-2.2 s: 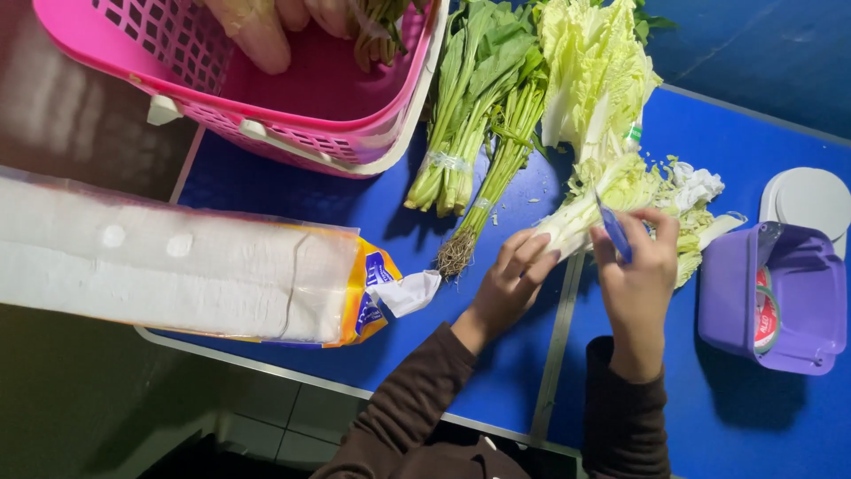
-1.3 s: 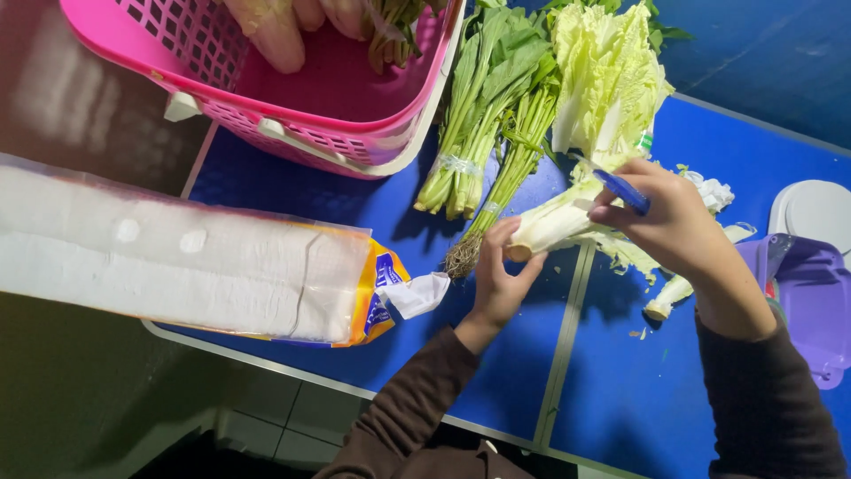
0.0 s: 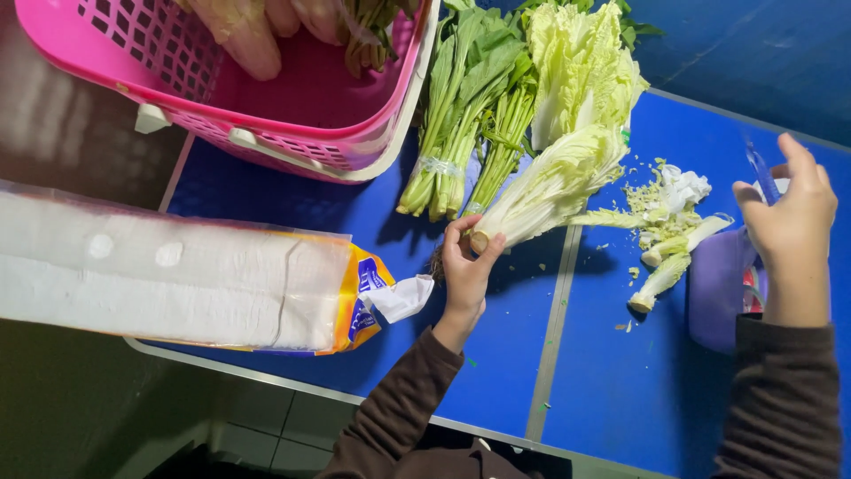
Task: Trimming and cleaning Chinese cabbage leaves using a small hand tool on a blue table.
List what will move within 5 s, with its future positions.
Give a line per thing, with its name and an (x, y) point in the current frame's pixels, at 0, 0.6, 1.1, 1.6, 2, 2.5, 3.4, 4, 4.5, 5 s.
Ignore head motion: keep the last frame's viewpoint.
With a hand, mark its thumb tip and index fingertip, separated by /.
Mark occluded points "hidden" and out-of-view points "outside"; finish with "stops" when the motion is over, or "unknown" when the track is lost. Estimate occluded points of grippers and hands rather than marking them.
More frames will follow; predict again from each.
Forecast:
Chinese cabbage head: (548, 186) (551, 165) (542, 185) (544, 186) (545, 197) (546, 199) (533, 193) (537, 202) (532, 191) (539, 199)
blue utility knife: (761, 173) (578, 275) (584, 262) (576, 267) (593, 260) (583, 263) (592, 262) (579, 271) (550, 289) (544, 308)
ragged cabbage leaf: hidden hidden hidden hidden hidden hidden hidden (552, 194) (513, 265) (510, 265)
left hand: (501, 237)/(480, 221) (514, 258)/(500, 247) (532, 276)/(517, 241) (549, 271)/(541, 231) (533, 266)/(523, 237) (530, 260)/(518, 237) (525, 269)/(506, 240) (520, 266)/(503, 244) (474, 241)/(489, 246) (514, 254)/(504, 239)
right hand: (740, 182)/(787, 137) (548, 268)/(556, 237) (549, 266)/(559, 241) (539, 265)/(563, 245) (549, 265)/(567, 261) (545, 271)/(555, 261) (556, 257)/(582, 233) (532, 271)/(552, 270) (531, 281)/(540, 280) (533, 283)/(535, 287)

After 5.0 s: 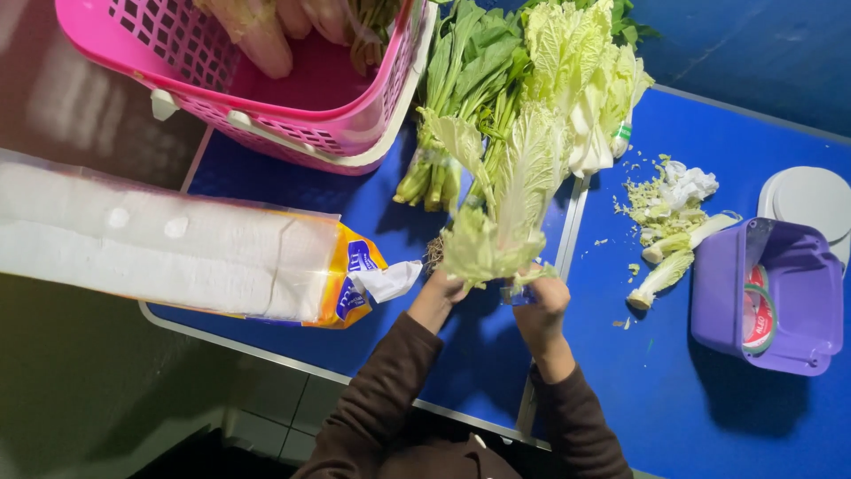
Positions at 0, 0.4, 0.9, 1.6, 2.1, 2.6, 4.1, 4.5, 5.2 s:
Chinese cabbage head: (524, 189) (525, 200) (515, 199) (525, 233) (527, 242) (547, 235) stops
blue utility knife: (521, 293) (552, 294) (590, 290) (637, 284) (620, 283) (618, 262) (595, 212) (598, 213) (683, 206)
ragged cabbage leaf: (489, 250) (440, 352) (452, 391) (635, 227) (605, 228) (590, 175) (570, 134) (567, 143) (563, 122)
left hand: (500, 243)/(492, 229) (505, 250)/(496, 233) (510, 248)/(496, 238) (502, 294)/(481, 264) (505, 289)/(490, 244) (583, 225)/(582, 214) (566, 206)/(556, 197) (568, 200)/(557, 197) (547, 192)/(535, 192)
right hand: (511, 268)/(514, 272) (498, 299)/(487, 290) (481, 333)/(472, 317) (606, 262)/(626, 253) (583, 268)/(604, 254) (577, 246)/(584, 224) (592, 219)/(598, 181) (609, 219)/(616, 181) (689, 207)/(695, 176)

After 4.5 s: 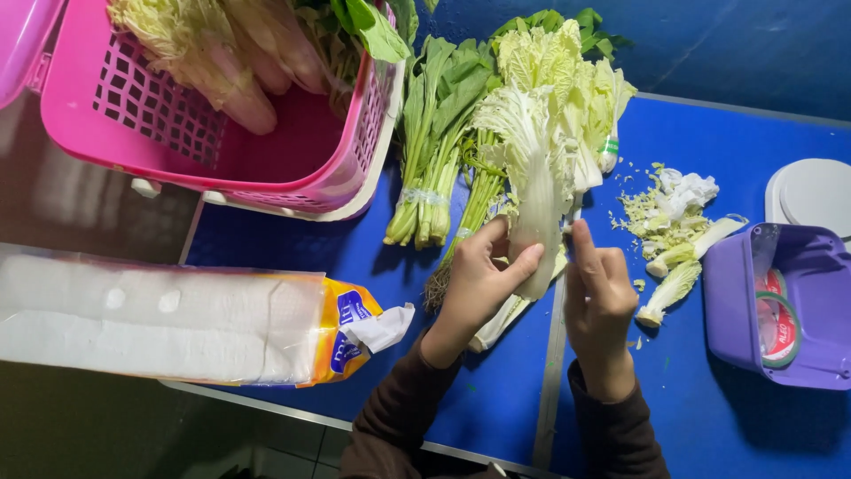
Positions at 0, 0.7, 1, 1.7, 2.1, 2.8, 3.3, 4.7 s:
blue utility knife: (574, 253) (668, 233) (670, 229) (670, 253) (663, 251) (616, 283) (616, 267) (605, 280)
ragged cabbage leaf: (532, 186) (527, 165) (529, 165) (532, 164) (530, 165) (582, 198) (576, 207) (580, 205)
left hand: (540, 245)/(530, 241) (520, 237)/(509, 235) (520, 237)/(502, 239) (523, 240)/(505, 239) (523, 237)/(509, 237) (532, 278)/(533, 260) (534, 275)/(527, 268) (532, 276)/(522, 272)
right hand: (588, 257)/(588, 220) (674, 234)/(677, 200) (681, 232)/(724, 201) (717, 225)/(721, 194) (706, 220)/(711, 194) (668, 255)/(601, 212) (648, 246)/(634, 203) (647, 248)/(601, 288)

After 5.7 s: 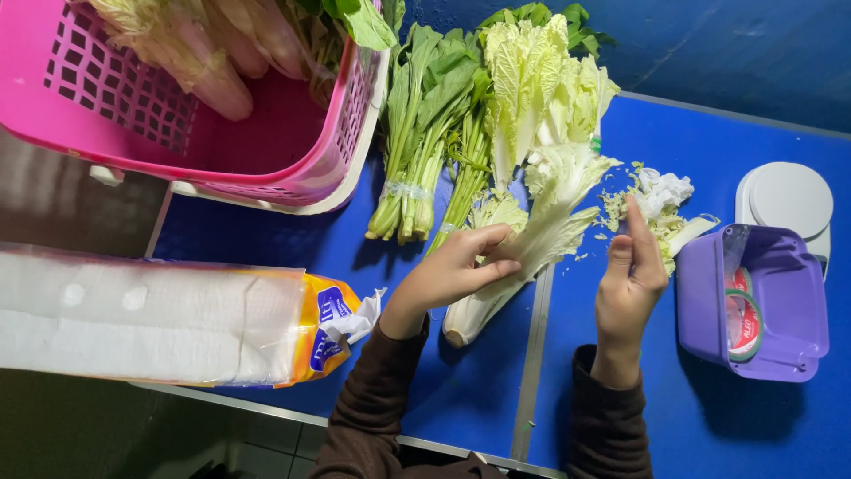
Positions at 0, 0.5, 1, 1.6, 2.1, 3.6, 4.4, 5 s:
blue utility knife: (622, 239) (668, 226) (648, 221) (546, 274) (552, 258) (707, 265) (603, 297) (614, 247)
ragged cabbage leaf: (552, 213) (531, 187) (523, 189) (587, 185) (613, 225) (498, 186) (526, 227) (526, 233)
left hand: (515, 263)/(503, 262) (504, 246)/(468, 249) (502, 248)/(463, 245) (498, 229)/(501, 225) (518, 237)/(532, 229) (496, 235)/(489, 206) (518, 255)/(509, 245) (503, 262)/(514, 240)
right hand: (627, 234)/(634, 193) (671, 231)/(716, 207) (650, 219)/(676, 229) (543, 283)/(557, 226) (551, 267)/(561, 216) (742, 245)/(804, 228) (626, 289)/(624, 218) (622, 247)/(612, 213)

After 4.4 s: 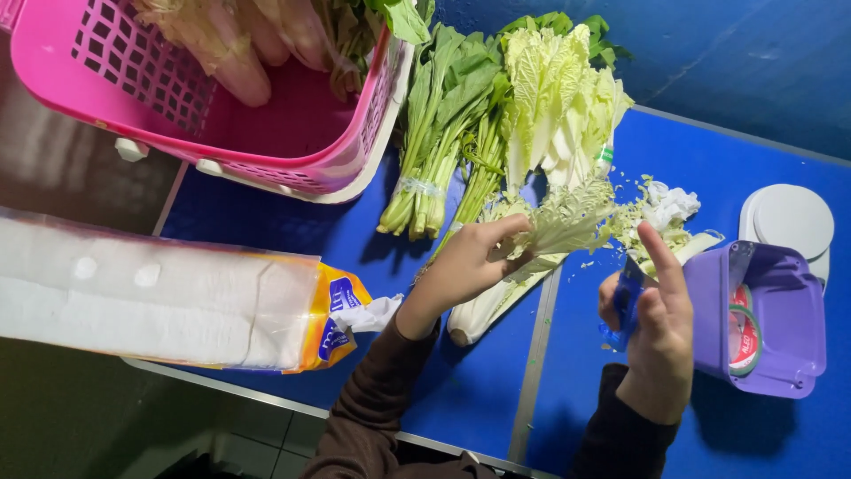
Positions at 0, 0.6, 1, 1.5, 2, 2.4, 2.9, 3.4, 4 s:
blue utility knife: (622, 301) (633, 254) (648, 293) (603, 290) (613, 257) (690, 235) (593, 291) (589, 264) (651, 237)
ragged cabbage leaf: (548, 229) (546, 235) (540, 233) (545, 237) (546, 238) (535, 236) (533, 238) (536, 237) (528, 230)
left hand: (539, 256)/(529, 246) (522, 262)/(533, 241) (513, 260)/(531, 236) (491, 269)/(527, 240) (489, 269)/(524, 241) (497, 261)/(508, 248) (478, 261)/(517, 228) (490, 261)/(520, 232) (487, 256)/(507, 236)
right hand: (649, 293)/(645, 226) (642, 253)/(632, 220) (678, 274)/(674, 215) (635, 271)/(616, 232) (623, 255)/(618, 223) (694, 247)/(697, 234) (612, 263)/(595, 226) (599, 258)/(590, 228) (655, 242)/(658, 209)

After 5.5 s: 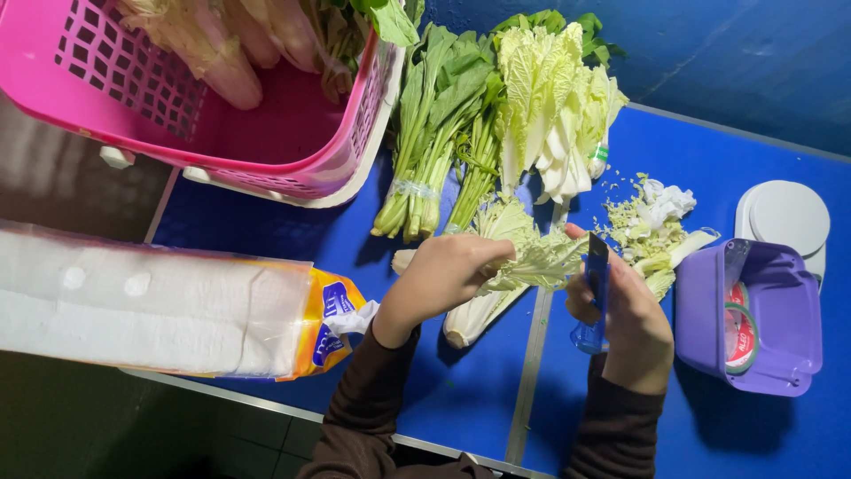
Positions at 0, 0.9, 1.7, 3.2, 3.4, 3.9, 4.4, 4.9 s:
blue utility knife: (594, 290) (656, 236) (656, 235) (590, 293) (590, 290) (656, 243) (660, 242) (651, 246)
ragged cabbage leaf: (527, 259) (522, 250) (519, 247) (519, 256) (518, 256) (506, 243) (515, 243) (516, 239)
left hand: (482, 268)/(521, 250) (474, 266)/(491, 261) (468, 262)/(496, 254) (491, 268)/(499, 262) (489, 266)/(498, 262) (491, 263)/(504, 211) (502, 269)/(506, 211) (499, 262)/(499, 211)
right hand: (617, 264)/(572, 223) (658, 239)/(685, 224) (654, 239)/(658, 215) (598, 276)/(572, 229) (599, 273)/(577, 238) (658, 246)/(666, 214) (665, 242)/(669, 222) (661, 247)/(675, 216)

